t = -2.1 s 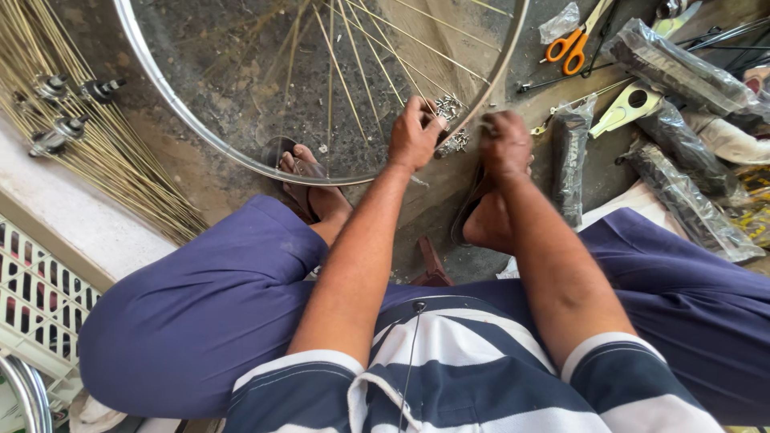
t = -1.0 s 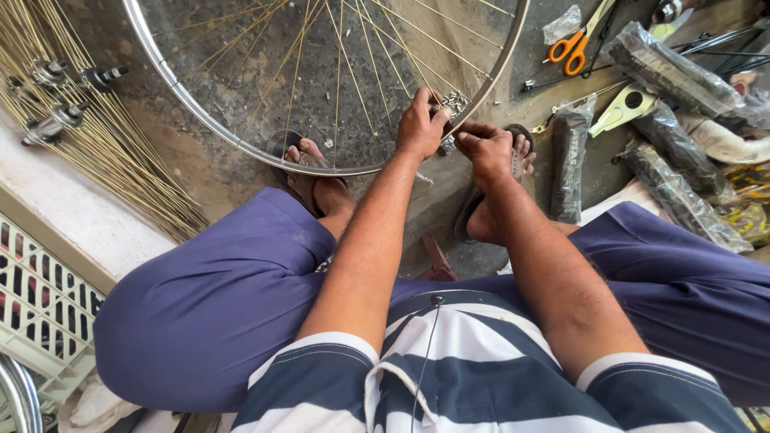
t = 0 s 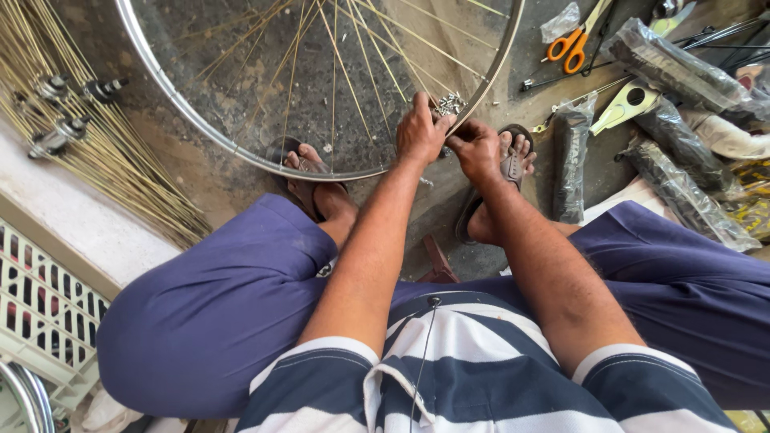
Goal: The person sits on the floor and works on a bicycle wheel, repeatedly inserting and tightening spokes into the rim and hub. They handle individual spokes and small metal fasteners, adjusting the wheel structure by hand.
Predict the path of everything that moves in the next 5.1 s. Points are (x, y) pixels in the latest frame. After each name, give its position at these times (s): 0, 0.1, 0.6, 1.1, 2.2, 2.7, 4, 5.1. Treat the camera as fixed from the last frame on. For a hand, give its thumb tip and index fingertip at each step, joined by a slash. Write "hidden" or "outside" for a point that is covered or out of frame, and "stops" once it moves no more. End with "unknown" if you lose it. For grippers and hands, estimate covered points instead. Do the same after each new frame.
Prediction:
spoked bicycle wheel with silver rim: (320, 46) (319, 45) (319, 45) (316, 38) outside (345, 2) outside (318, 61)
left hand: (450, 118)/(432, 102) (451, 117)/(434, 100) (451, 119)/(432, 104) (451, 117)/(435, 101) (452, 126)/(434, 112) (338, 56)/(354, 82) (417, 98)/(420, 106) (453, 109)/(441, 107)
right hand: (446, 138)/(452, 134) (449, 137)/(454, 130) (475, 148)/(475, 142) (470, 143)/(469, 138) (475, 120)/(475, 123) (474, 111)/(473, 117) (475, 103)/(473, 109) (473, 129)/(472, 122)

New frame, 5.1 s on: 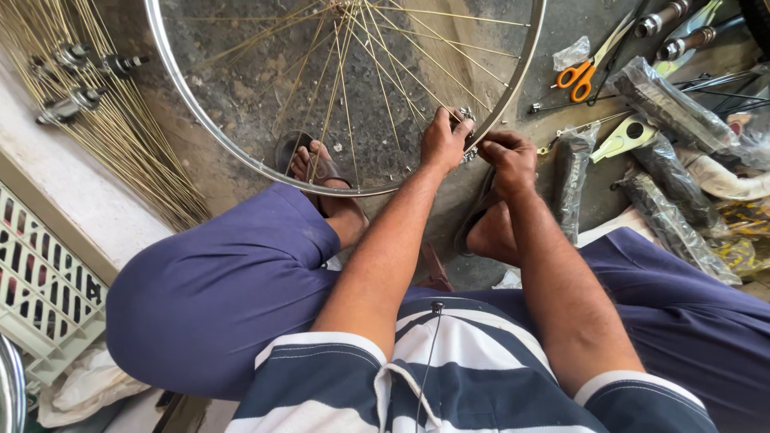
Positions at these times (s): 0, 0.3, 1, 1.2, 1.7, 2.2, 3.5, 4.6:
left hand: (470, 121)/(458, 118) (470, 121)/(457, 118) (473, 113)/(469, 107) (467, 138)/(477, 126) (486, 144)/(474, 135) (473, 130)/(466, 134) (470, 130)/(470, 126) (467, 133)/(467, 134)
right hand: (487, 143)/(487, 136) (479, 141)/(493, 135) (477, 142)/(479, 134) (477, 143)/(480, 135) (476, 144)/(479, 136) (476, 146)/(480, 139) (476, 147)/(480, 137) (478, 165)/(479, 161)

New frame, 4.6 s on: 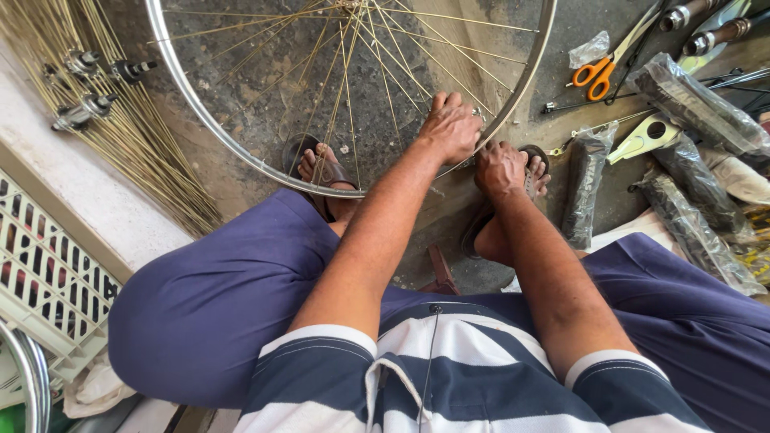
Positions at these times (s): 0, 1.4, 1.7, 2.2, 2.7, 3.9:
left hand: (468, 134)/(468, 135) (457, 131)/(448, 121) stops
right hand: (482, 163)/(483, 159) (466, 154)/(479, 150) (462, 151)/(478, 148) (460, 150)/(467, 144) stops

